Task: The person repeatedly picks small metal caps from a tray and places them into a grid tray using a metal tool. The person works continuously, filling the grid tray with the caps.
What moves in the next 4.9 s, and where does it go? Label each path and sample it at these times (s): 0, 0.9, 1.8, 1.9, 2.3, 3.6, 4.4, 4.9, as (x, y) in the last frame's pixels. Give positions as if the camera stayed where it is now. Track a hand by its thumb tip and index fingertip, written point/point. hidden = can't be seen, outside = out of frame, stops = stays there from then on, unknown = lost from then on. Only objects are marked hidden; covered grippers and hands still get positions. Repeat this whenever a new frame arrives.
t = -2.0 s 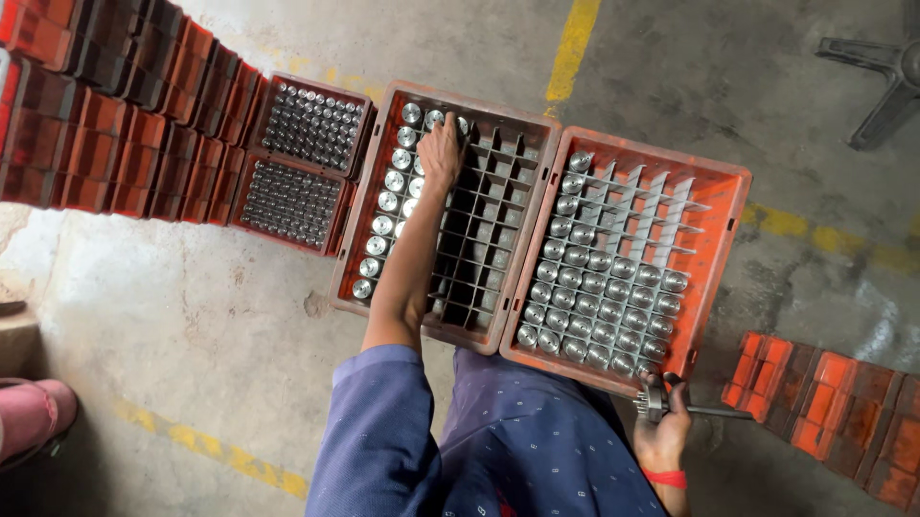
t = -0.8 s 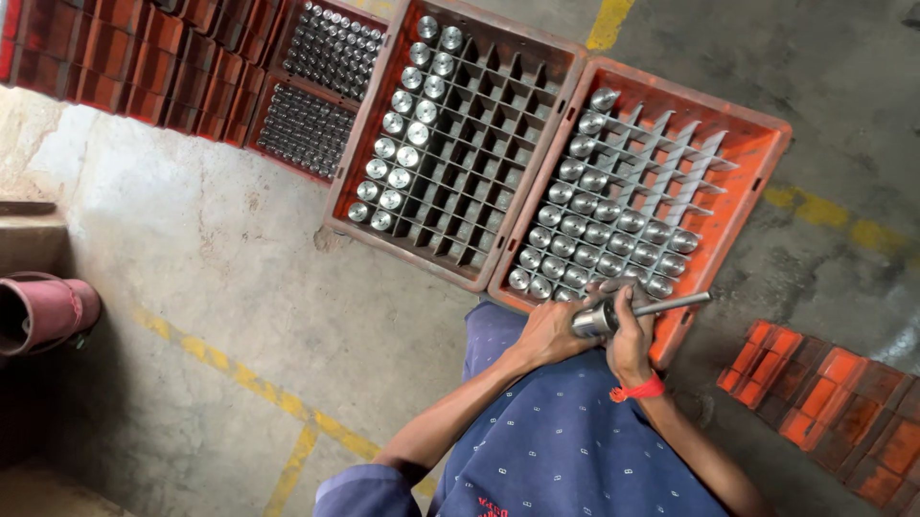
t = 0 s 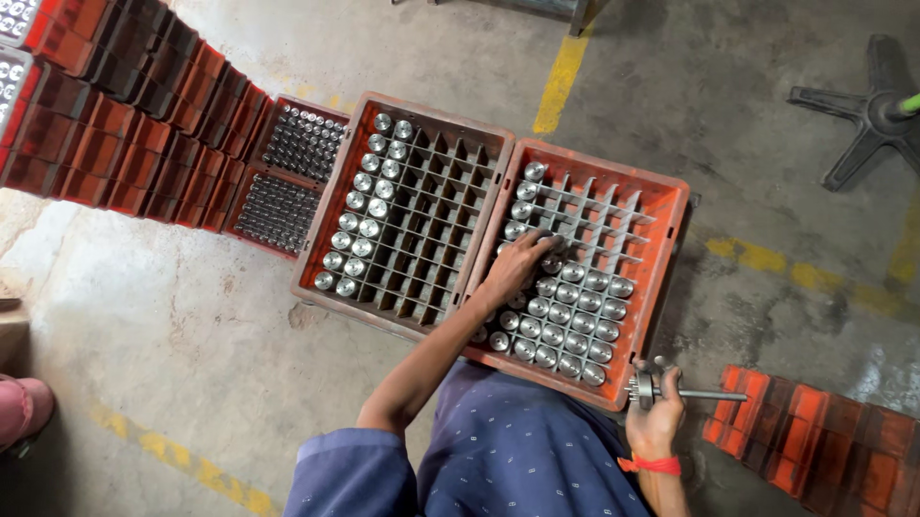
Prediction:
metal pin tool with long shaft: (651, 389) (529, 349) (619, 383) (645, 405) (718, 395) (532, 339) (571, 352) (653, 376)
silver metal cap: (346, 287) (344, 284) (582, 400) (606, 416) (629, 402) (576, 249) stops
silver metal cap: (333, 260) (333, 260) (333, 260) (333, 260) (333, 260) (331, 252) (538, 367) (576, 353)
left hand: (537, 258)/(559, 233) (348, 282)/(334, 271) (585, 421)/(586, 392) (610, 439)/(609, 408) (651, 424)/(631, 390) (330, 260)/(316, 244) (540, 380)/(536, 360) (589, 373)/(581, 336)
right hand: (679, 369)/(658, 362) (538, 325)/(521, 331) (617, 347)/(615, 339) (636, 369)/(636, 358) (714, 361)/(713, 352) (532, 316)/(532, 310) (569, 325)/(570, 317) (660, 352)/(662, 344)

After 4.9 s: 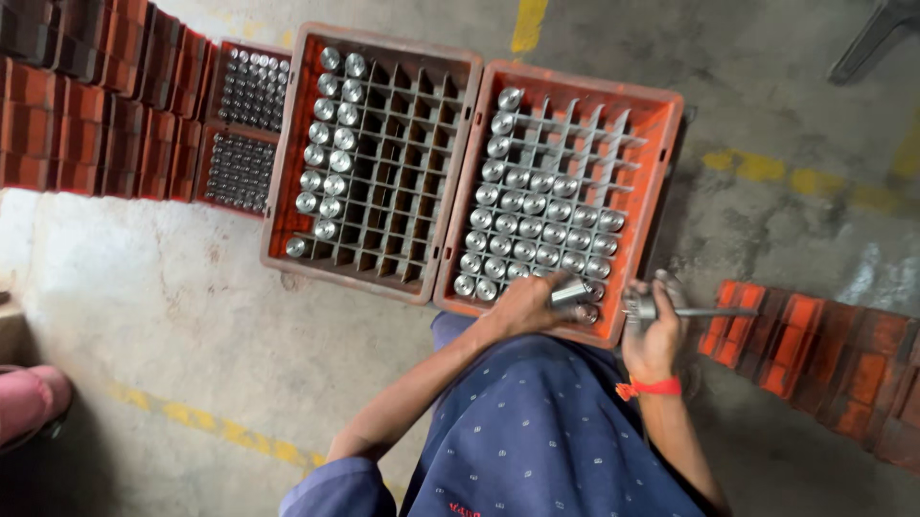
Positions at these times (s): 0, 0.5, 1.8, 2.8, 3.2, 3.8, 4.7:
metal pin tool with long shaft: (651, 309) (635, 325) (541, 298) (666, 325) (649, 318) (556, 304) (599, 316)
silver metal cap: (571, 293) (588, 192) stops
silver metal cap: (296, 247) (296, 247) (450, 251) (613, 203) (616, 193) stops
silver metal cap: (325, 228) (325, 228) (325, 228) (325, 228) (325, 228) (291, 232) (568, 325)
left hand: (585, 314)/(575, 276) (564, 217)/(586, 187) (464, 258)/(459, 260) (614, 222)/(630, 190) (434, 238)/(440, 217) (298, 237)/(271, 222) (575, 347)/(569, 321)
right hand: (658, 284)/(659, 275) (639, 301)/(638, 294) (536, 271)/(537, 264) (676, 302)/(679, 295) (678, 300)/(658, 296) (564, 272)/(548, 278) (611, 290)/(594, 283)

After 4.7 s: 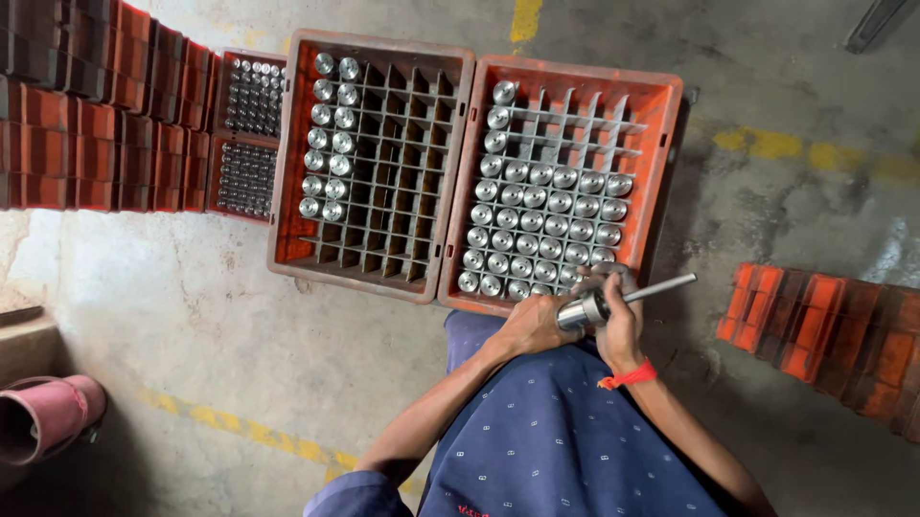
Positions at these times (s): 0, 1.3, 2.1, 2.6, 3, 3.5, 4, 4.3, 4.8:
metal pin tool with long shaft: (605, 304) (568, 288) (568, 293) (655, 294) (679, 306) (633, 307) (584, 298) (564, 287) (582, 301)
silver metal cap: (575, 314) (518, 139) stops
silver metal cap: (333, 211) (333, 202) (540, 306) (578, 294) (544, 147) stops
silver metal cap: (309, 208) (309, 208) (309, 208) (309, 208) (309, 208) (309, 208) (294, 202) (399, 225) (560, 310)
left hand: (582, 337)/(576, 311) (325, 212)/(316, 185) (541, 320)/(538, 295) (589, 313)/(582, 273) (525, 172)/(554, 127) (358, 205)/(341, 184) (300, 210)/(271, 201) (416, 231)/(418, 235) (565, 327)/(561, 298)
right hand: (616, 278)/(599, 272) (585, 258)/(568, 255) (585, 263)/(568, 256) (684, 272)/(663, 263) (710, 281)/(692, 272) (656, 280)/(638, 272) (603, 270)/(589, 269) (580, 256)/(567, 256) (592, 267)/(578, 264)

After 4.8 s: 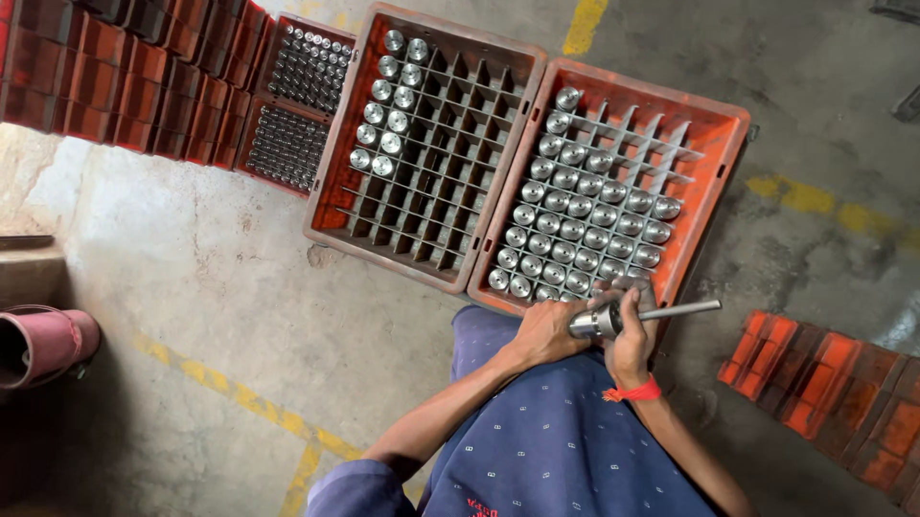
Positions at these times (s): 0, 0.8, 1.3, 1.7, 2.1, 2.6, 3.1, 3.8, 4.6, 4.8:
metal pin tool with long shaft: (617, 319) (686, 343) (644, 328) (608, 319) (591, 298) (629, 317) (685, 336) (625, 318) (597, 291) (608, 311)
silver metal cap: (585, 325) (626, 170) stops
silver metal cap: (382, 165) (382, 165) (382, 165) (365, 161) (524, 267) (598, 325) (646, 179) stops
silver metal cap: (361, 159) (361, 159) (361, 159) (361, 159) (361, 159) (361, 159) (361, 159) (357, 154) (543, 288) (576, 317)
left hand: (592, 342)/(592, 313) (600, 189)/(635, 154) (384, 169)/(363, 143) (374, 170)/(351, 149) (536, 279)/(530, 256) (609, 351)/(602, 322) (623, 192)/(674, 162) (361, 154)/(338, 137) (545, 304)/(540, 282) (589, 337)/(583, 307)
right hand: (634, 287)/(617, 282) (714, 322)/(696, 314) (666, 306)/(652, 300) (628, 294)/(612, 291) (609, 267)/(596, 264) (647, 294)/(630, 291) (718, 316)/(700, 308) (650, 293)/(636, 288) (618, 265)/(601, 262) (630, 283)/(610, 284)

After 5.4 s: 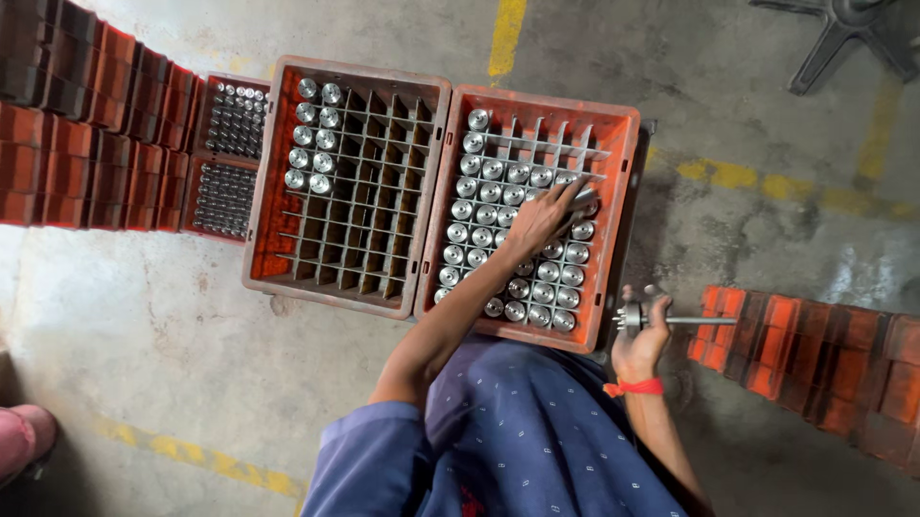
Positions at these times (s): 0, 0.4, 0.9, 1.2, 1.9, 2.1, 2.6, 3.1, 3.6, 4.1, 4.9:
metal pin tool with long shaft: (638, 317) (608, 321) (578, 316) (565, 325) (538, 297) (553, 305) (639, 319) (605, 325) (563, 322) (534, 293) (573, 309)
silver metal cap: (319, 184) (319, 184) (319, 175) (300, 187) (520, 310) (534, 317) (502, 146) stops
silver metal cap: (295, 180) (295, 180) (295, 180) (295, 180) (295, 180) (295, 180) (295, 180) (295, 180) (280, 173) (480, 293) (553, 321)
left hand: (583, 216)/(584, 166) (547, 202)/(552, 180) (325, 179)/(296, 162) (302, 184)/(276, 169) (524, 329)/(519, 300) (544, 336)/(542, 298) (487, 157)/(494, 118) (359, 181)/(359, 161) (283, 178)/(255, 165) (483, 301)/(477, 281) (552, 341)/(549, 317)
right hand: (668, 296)/(651, 290) (630, 295)/(611, 291) (599, 290)/(583, 286) (583, 298)/(567, 295) (555, 265)/(539, 269) (566, 279)/(550, 281) (669, 294)/(653, 288) (626, 299)/(609, 294) (584, 295)/(568, 292) (549, 261)/(532, 263) (587, 278)/(569, 280)

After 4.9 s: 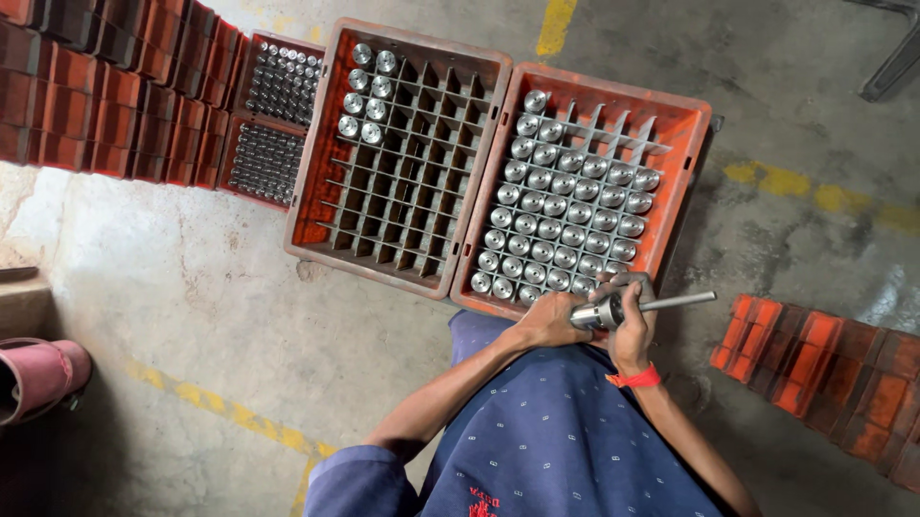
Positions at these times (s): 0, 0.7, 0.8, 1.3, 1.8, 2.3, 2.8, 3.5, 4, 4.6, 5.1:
metal pin tool with long shaft: (618, 310) (693, 315) (676, 314) (645, 318) (596, 321) (578, 293) (666, 304) (643, 321) (591, 311) (555, 288) (595, 308)
silver metal cap: (588, 317) (560, 115) (561, 110) stops
silver metal cap: (371, 132) (371, 132) (371, 132) (373, 127) (352, 154) (551, 304) (576, 273) (577, 134) stops
silver metal cap: (348, 126) (348, 126) (348, 126) (348, 126) (348, 126) (348, 126) (348, 126) (348, 126) (344, 119) (495, 278) (568, 315)
left hand: (589, 339)/(587, 314) (550, 136)/(550, 87) (539, 127)/(558, 77) (379, 131)/(351, 110) (360, 160)/(332, 140) (556, 319)/(544, 297) (589, 288)/(580, 253) (479, 138)/(467, 108) (352, 114)/(323, 107) (499, 288)/(494, 263) (575, 342)/(575, 312)
right hand: (637, 280)/(616, 279) (729, 295)/(713, 286) (711, 292)/(696, 285) (674, 292)/(656, 286) (621, 294)/(606, 291) (599, 266)/(584, 265) (699, 280)/(679, 274) (669, 295)/(647, 286) (613, 286)/(605, 283) (576, 258)/(559, 259) (617, 279)/(596, 279)

